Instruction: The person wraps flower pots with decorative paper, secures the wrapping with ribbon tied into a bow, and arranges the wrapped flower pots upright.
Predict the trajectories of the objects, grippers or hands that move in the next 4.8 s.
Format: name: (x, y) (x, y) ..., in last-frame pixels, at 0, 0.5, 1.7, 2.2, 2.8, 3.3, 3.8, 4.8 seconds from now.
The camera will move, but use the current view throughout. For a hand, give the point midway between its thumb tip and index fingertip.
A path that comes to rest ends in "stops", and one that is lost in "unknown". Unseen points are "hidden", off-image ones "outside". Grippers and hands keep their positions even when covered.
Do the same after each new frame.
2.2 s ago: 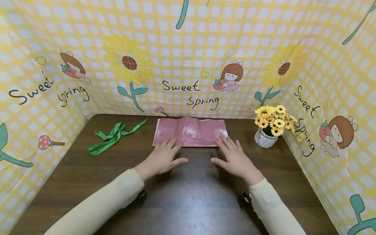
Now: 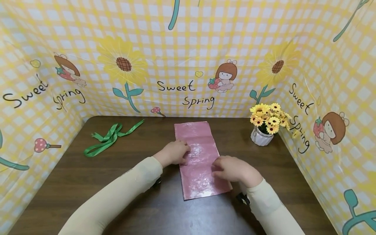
left hand: (182, 158) (184, 158) (184, 157) (184, 157) (184, 157) (195, 148) (214, 147) (206, 139)
right hand: (206, 173) (215, 162) (211, 160) (211, 165) (211, 164) (211, 164) (213, 164) (210, 162)

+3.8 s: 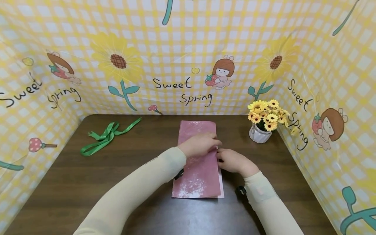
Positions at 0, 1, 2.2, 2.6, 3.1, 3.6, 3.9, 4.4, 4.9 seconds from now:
pink wrapping paper: (197, 159) (198, 157) (184, 156) (178, 156) stops
left hand: (211, 146) (203, 137) (163, 127) (146, 131) (133, 136) (131, 144) (132, 149) (132, 153) (132, 155)

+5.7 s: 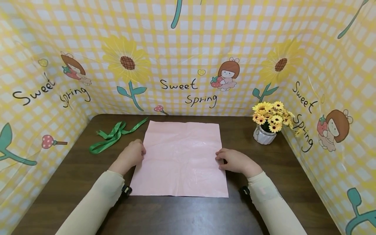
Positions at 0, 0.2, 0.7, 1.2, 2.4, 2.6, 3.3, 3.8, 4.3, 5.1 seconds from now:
white pot of yellow flowers: (269, 122) (269, 122) (269, 122) (269, 122) (269, 122) (268, 123) (268, 122) (268, 122) (262, 117) (207, 113)
right hand: (211, 163) (211, 163) (211, 161) (220, 136) (272, 123) (271, 127) (259, 126) (258, 126) (251, 119) (195, 119)

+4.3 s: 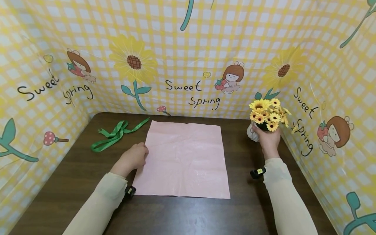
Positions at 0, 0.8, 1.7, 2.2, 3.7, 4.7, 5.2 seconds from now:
white pot of yellow flowers: (264, 120) (213, 115) (188, 131) (183, 135) (182, 136) (198, 134) (210, 138)
left hand: (142, 159) (141, 159) (141, 159) (141, 158) (165, 144) (185, 143) (190, 144)
right hand: (254, 122) (201, 120) (180, 136) (178, 141) (177, 141) (186, 140) (193, 142)

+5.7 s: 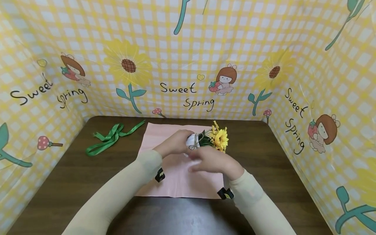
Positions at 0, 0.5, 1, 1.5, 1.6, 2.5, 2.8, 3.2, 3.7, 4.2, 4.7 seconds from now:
pink wrapping paper: (178, 159) (178, 159) (178, 159) (178, 159) (178, 159) (178, 158) (178, 159) (178, 159) (174, 162) (169, 164) (170, 171)
white pot of yellow flowers: (206, 140) (204, 144) (209, 147) (208, 148) (208, 148) (207, 149) (206, 149) (205, 149) (202, 152) (198, 154) (187, 156)
left hand: (188, 144) (190, 144) (195, 147) (195, 146) (195, 146) (137, 150) (135, 151) (134, 152) (133, 146) (141, 141) (156, 139)
right hand: (182, 154) (192, 146) (197, 148) (198, 149) (197, 150) (198, 150) (196, 147) (191, 145) (187, 148) (184, 150) (172, 153)

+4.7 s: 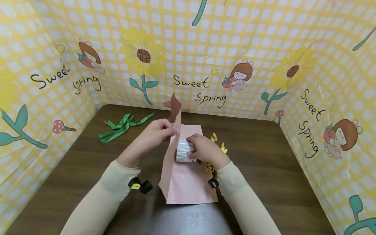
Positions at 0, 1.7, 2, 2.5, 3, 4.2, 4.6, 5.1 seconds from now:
pink wrapping paper: (180, 164) (191, 156) (192, 156) (192, 157) (196, 156) (190, 142) stops
white pot of yellow flowers: (196, 151) (217, 148) (219, 157) (219, 157) (218, 147) (201, 126) stops
left hand: (168, 132) (184, 145) (184, 145) (185, 146) (183, 148) (153, 132) (146, 146) (142, 147)
right hand: (181, 147) (187, 142) (201, 136) (205, 143) (207, 135) (178, 148) stops

